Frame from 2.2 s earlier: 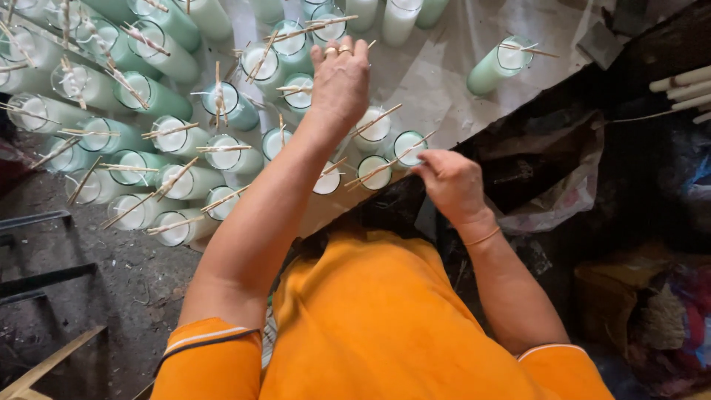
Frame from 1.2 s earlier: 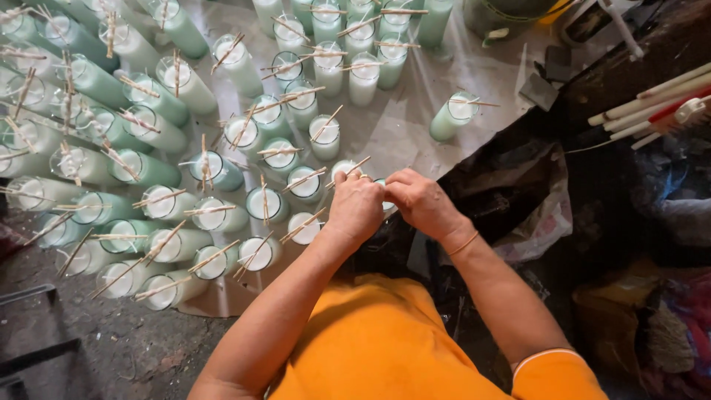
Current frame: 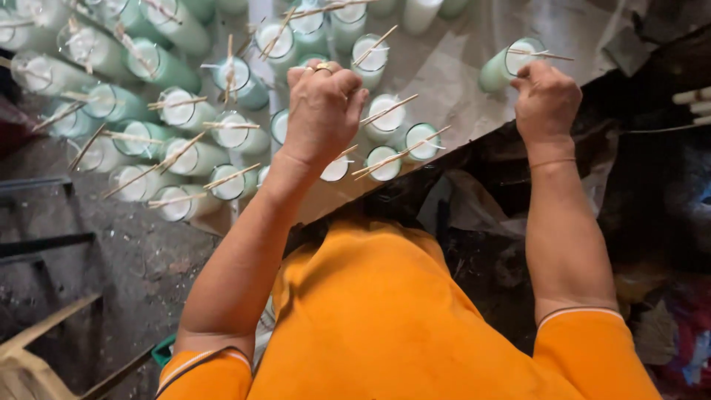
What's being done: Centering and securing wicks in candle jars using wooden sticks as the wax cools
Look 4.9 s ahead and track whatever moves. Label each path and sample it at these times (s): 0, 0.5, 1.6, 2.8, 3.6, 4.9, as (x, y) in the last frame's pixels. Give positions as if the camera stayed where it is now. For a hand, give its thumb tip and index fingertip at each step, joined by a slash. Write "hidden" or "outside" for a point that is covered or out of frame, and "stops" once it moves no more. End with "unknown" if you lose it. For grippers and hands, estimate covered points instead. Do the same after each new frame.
pale green glass candle jar: (509, 64) (431, 106) (440, 105) stops
left hand: (365, 94)/(357, 100) (390, 110)/(382, 115) (415, 111)/(424, 110) (370, 106)/(372, 114) (387, 124)/(389, 130) (199, 197)/(211, 202)
right hand: (514, 79)/(523, 75) (449, 121)/(442, 115) (446, 90)/(448, 94) (395, 109)/(396, 96) (397, 108)/(392, 103) (276, 152)/(269, 148)

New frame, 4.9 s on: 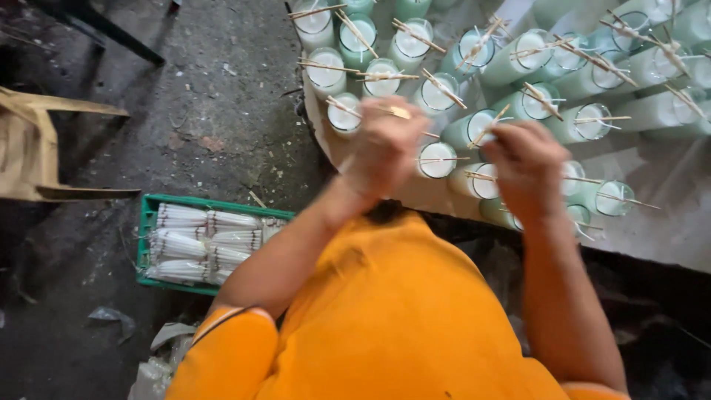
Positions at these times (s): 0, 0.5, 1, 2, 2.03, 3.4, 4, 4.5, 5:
left hand: (412, 126)/(422, 138) (391, 124)/(389, 130) (391, 124)/(390, 131) (315, 59)/(312, 68) (316, 59)/(312, 68) (307, 55)/(303, 70) (312, 54)/(307, 69) (318, 84)/(315, 106) (327, 96)/(327, 106)
right hand: (485, 137)/(488, 130) (404, 126)/(407, 127) (403, 119)/(404, 115) (321, 64)/(322, 63) (319, 64)/(321, 63) (310, 53)/(309, 51) (310, 67)/(302, 54) (358, 101)/(350, 87) (341, 111)/(345, 112)

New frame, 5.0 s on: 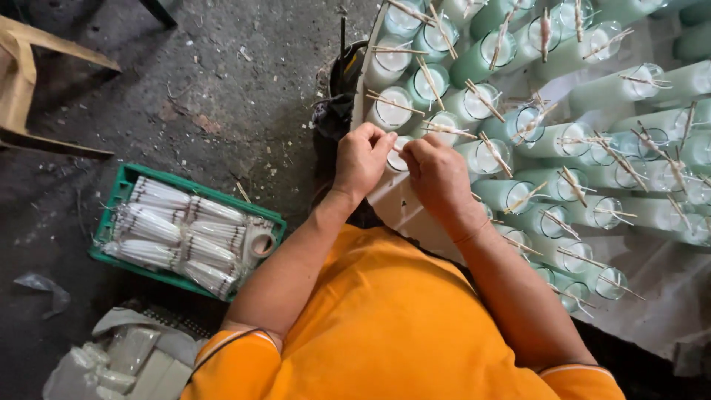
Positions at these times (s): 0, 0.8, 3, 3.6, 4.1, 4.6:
whitish glass candle jar: hidden hidden (667, 204) (667, 204) (667, 204) (680, 160)
left hand: (393, 134)/(388, 142) (391, 154)/(392, 154) unknown
right hand: (404, 152)/(407, 154) (404, 160)/(411, 150) (423, 217)/(414, 218) (561, 289)/(567, 280) (599, 273)/(607, 267) (622, 165)/(680, 136)

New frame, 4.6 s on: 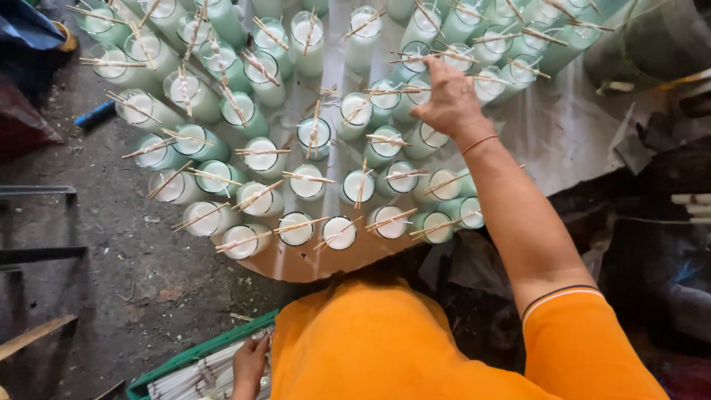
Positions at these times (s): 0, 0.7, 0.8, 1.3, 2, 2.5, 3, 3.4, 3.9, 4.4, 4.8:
whitish glass candle jar: (453, 64) (457, 77) (482, 73) (497, 139) (487, 141) stops
left hand: (267, 336)/(270, 346) (264, 351)/(266, 360) (265, 345)/(266, 355) (328, 321)/(309, 325) (497, 153)/(499, 151) (485, 151)/(497, 132) (486, 152)/(495, 134) (489, 151)/(498, 132) (488, 150)/(496, 132) (487, 153)/(510, 116) (410, 319)/(419, 301)
right hand: (410, 113)/(423, 60) (465, 81)/(490, 42) (495, 76)/(528, 53) (513, 142)/(527, 111) (505, 135)/(507, 131) (506, 133)/(506, 131) (502, 128)/(504, 121) (504, 131)/(503, 123) (502, 129)/(496, 121) (547, 129)/(543, 114) (477, 299)/(481, 295)

